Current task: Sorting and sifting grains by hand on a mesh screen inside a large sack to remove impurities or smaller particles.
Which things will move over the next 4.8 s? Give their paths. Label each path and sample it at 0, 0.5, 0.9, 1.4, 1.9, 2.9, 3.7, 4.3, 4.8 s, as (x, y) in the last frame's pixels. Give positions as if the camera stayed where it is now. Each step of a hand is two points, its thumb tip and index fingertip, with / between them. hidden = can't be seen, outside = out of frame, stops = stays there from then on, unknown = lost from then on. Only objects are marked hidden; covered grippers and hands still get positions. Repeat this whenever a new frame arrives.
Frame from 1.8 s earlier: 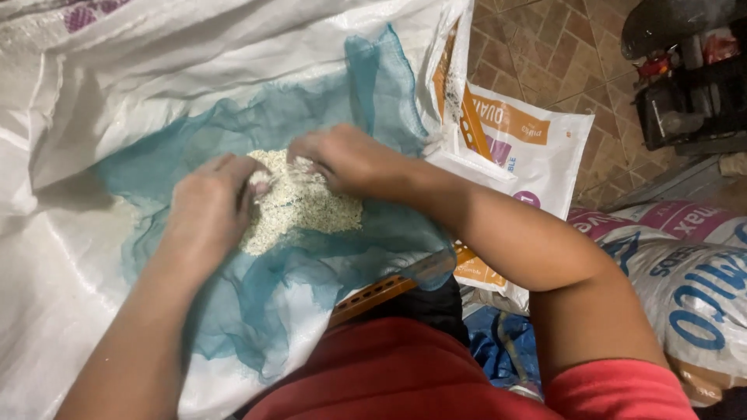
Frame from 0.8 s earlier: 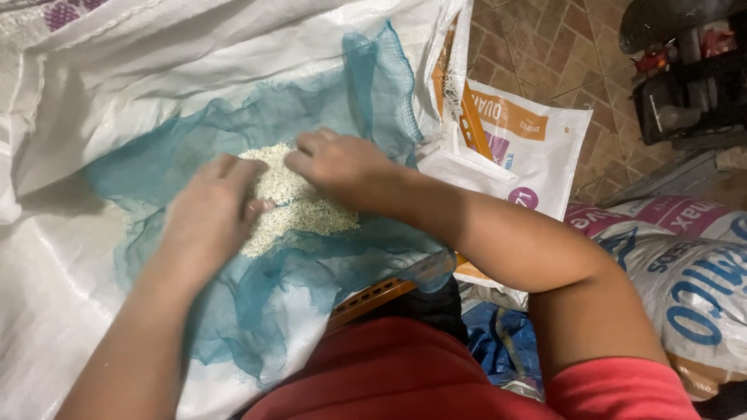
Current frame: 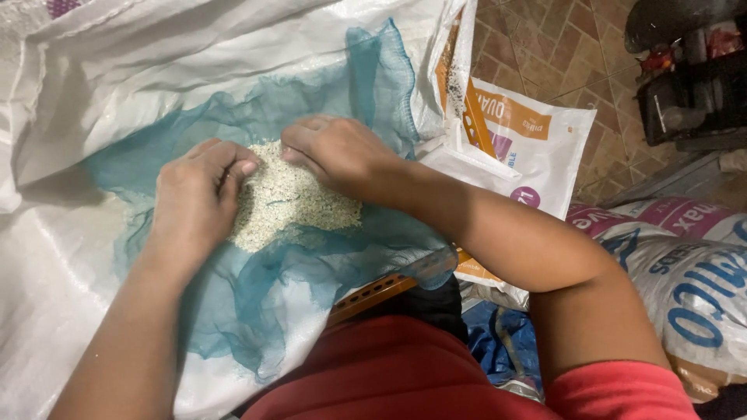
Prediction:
pile of pale grains: (286, 196) (279, 190) (282, 195) (281, 193) (273, 198) (265, 188) (290, 189) (290, 191) (266, 183)
blue mesh cloth: (274, 213) (268, 207) (268, 220) (268, 224) (290, 219) (271, 215) stops
left hand: (254, 157)/(251, 171) (300, 260)/(321, 235) (325, 293)/(326, 250) (370, 304)/(344, 280) (365, 303)/(366, 264) (350, 289)/(346, 255) (242, 198)/(248, 156) (258, 195)/(256, 168) (258, 199)/(248, 132)
right hand: (283, 157)/(282, 148) (304, 168)/(315, 155) (325, 144)/(320, 133) (313, 238)/(274, 249) (319, 193)/(254, 219) (293, 218)/(251, 177) (308, 200)/(283, 145) (290, 187)/(271, 150) (237, 148)/(240, 134)

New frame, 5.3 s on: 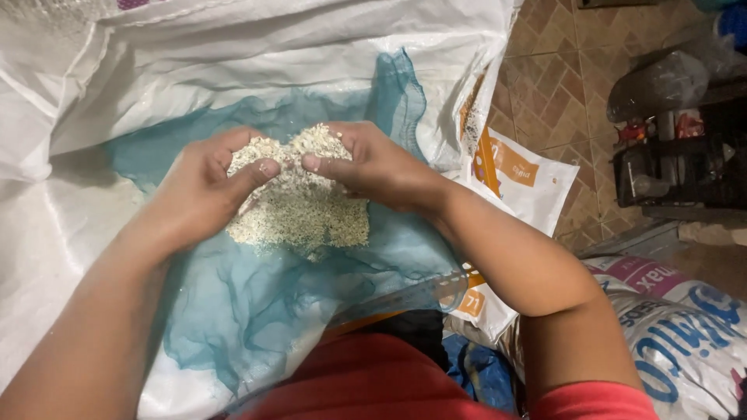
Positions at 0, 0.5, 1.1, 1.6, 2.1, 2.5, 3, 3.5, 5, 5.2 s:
pile of pale grains: (295, 190) (302, 195) (299, 200) (298, 198) (302, 197) (303, 196) (301, 200) (296, 205) (279, 204) (286, 203)
left hand: (282, 168)/(272, 172) (274, 155)/(248, 218) (263, 208)/(270, 163) (274, 217)/(281, 181) (256, 199)/(261, 191) (267, 188)/(262, 188) (246, 206)/(283, 165) (268, 229)/(275, 179) (256, 136)/(236, 90) (238, 131)/(231, 121)
right hand: (299, 164)/(286, 147) (306, 134)/(339, 198) (305, 180)/(303, 160) (323, 194)/(292, 167) (310, 156)/(305, 145) (304, 150)/(315, 161) (305, 145)/(302, 155) (340, 207)/(291, 175) (301, 222)/(270, 195) (298, 147)/(288, 107)

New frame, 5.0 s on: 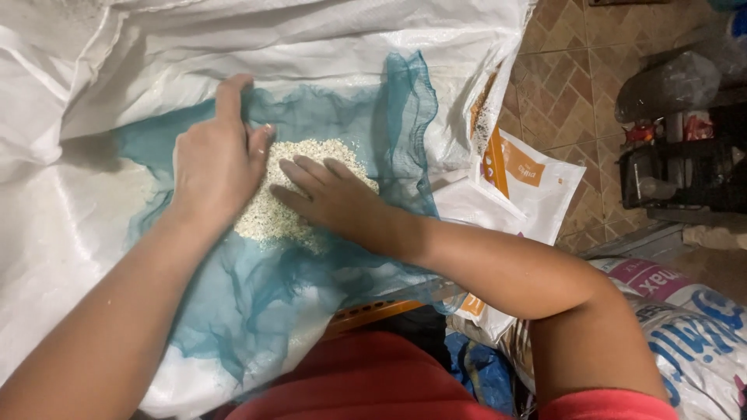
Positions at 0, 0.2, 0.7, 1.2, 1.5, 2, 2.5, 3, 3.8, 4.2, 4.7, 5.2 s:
pile of pale grains: (286, 198) (295, 197) (299, 190) (295, 180) (288, 172) (283, 186) (294, 186) (290, 171) (305, 170) (301, 178) (299, 180) (296, 174)
blue mesh cloth: (286, 215) (286, 216) (285, 211) (283, 194) stops
left hand: (264, 129)/(245, 82) (246, 123)/(239, 113) (177, 95)/(184, 91) (177, 92)/(176, 85) (221, 101)/(195, 38) (258, 195)/(265, 162) (254, 200)/(263, 156) (281, 188)/(267, 142) (261, 154)/(273, 138) (274, 193)/(269, 150) (262, 201)/(273, 146) (283, 185)/(264, 146)
right hand: (306, 217)/(277, 189) (308, 141)/(298, 100) (342, 97)/(339, 96) (340, 92)/(327, 89) (315, 124)/(306, 96) (315, 215)/(291, 148) (324, 201)/(306, 156) (299, 185)/(281, 133) (300, 137)/(298, 147) (285, 131)/(297, 151) (325, 196)/(302, 152) (302, 146)/(291, 143)

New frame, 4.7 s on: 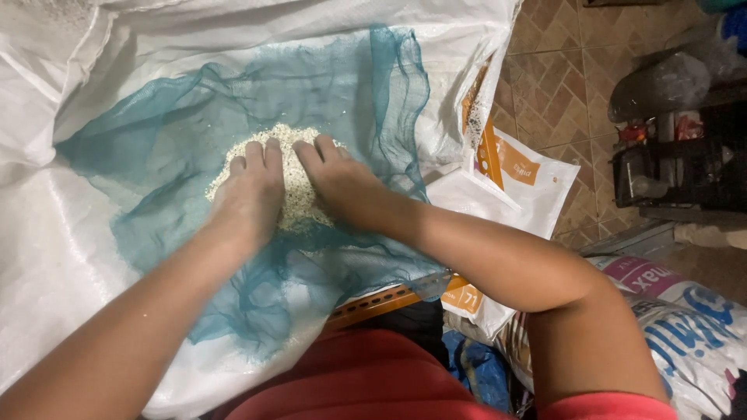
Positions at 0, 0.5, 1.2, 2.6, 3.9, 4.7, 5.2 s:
left hand: (259, 199)/(270, 145) (280, 183)/(261, 145) (251, 142)/(271, 114) (249, 209)/(272, 147) (271, 185)/(280, 149) (284, 181)/(288, 172) (257, 173)/(249, 168)
right hand: (321, 195)/(299, 151) (298, 144)/(287, 142) (289, 137)/(278, 133) (320, 209)/(300, 152) (295, 157)/(280, 127) (327, 201)/(307, 168) (309, 157)/(312, 140)

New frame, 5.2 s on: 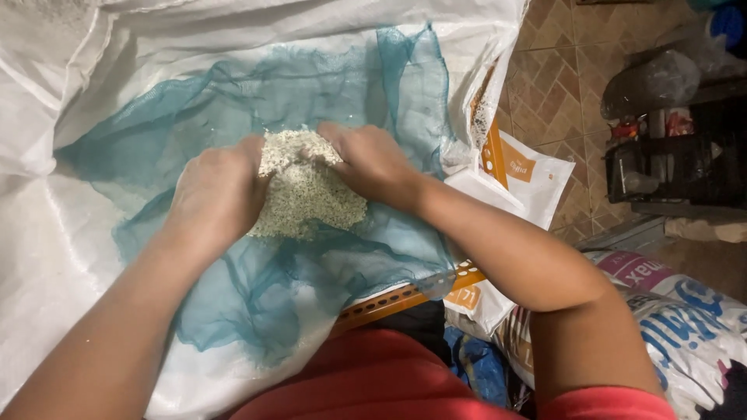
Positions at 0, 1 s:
left hand: (259, 175)/(251, 170) (269, 189)/(281, 171)
right hand: (312, 158)/(314, 141) (321, 176)/(297, 170)

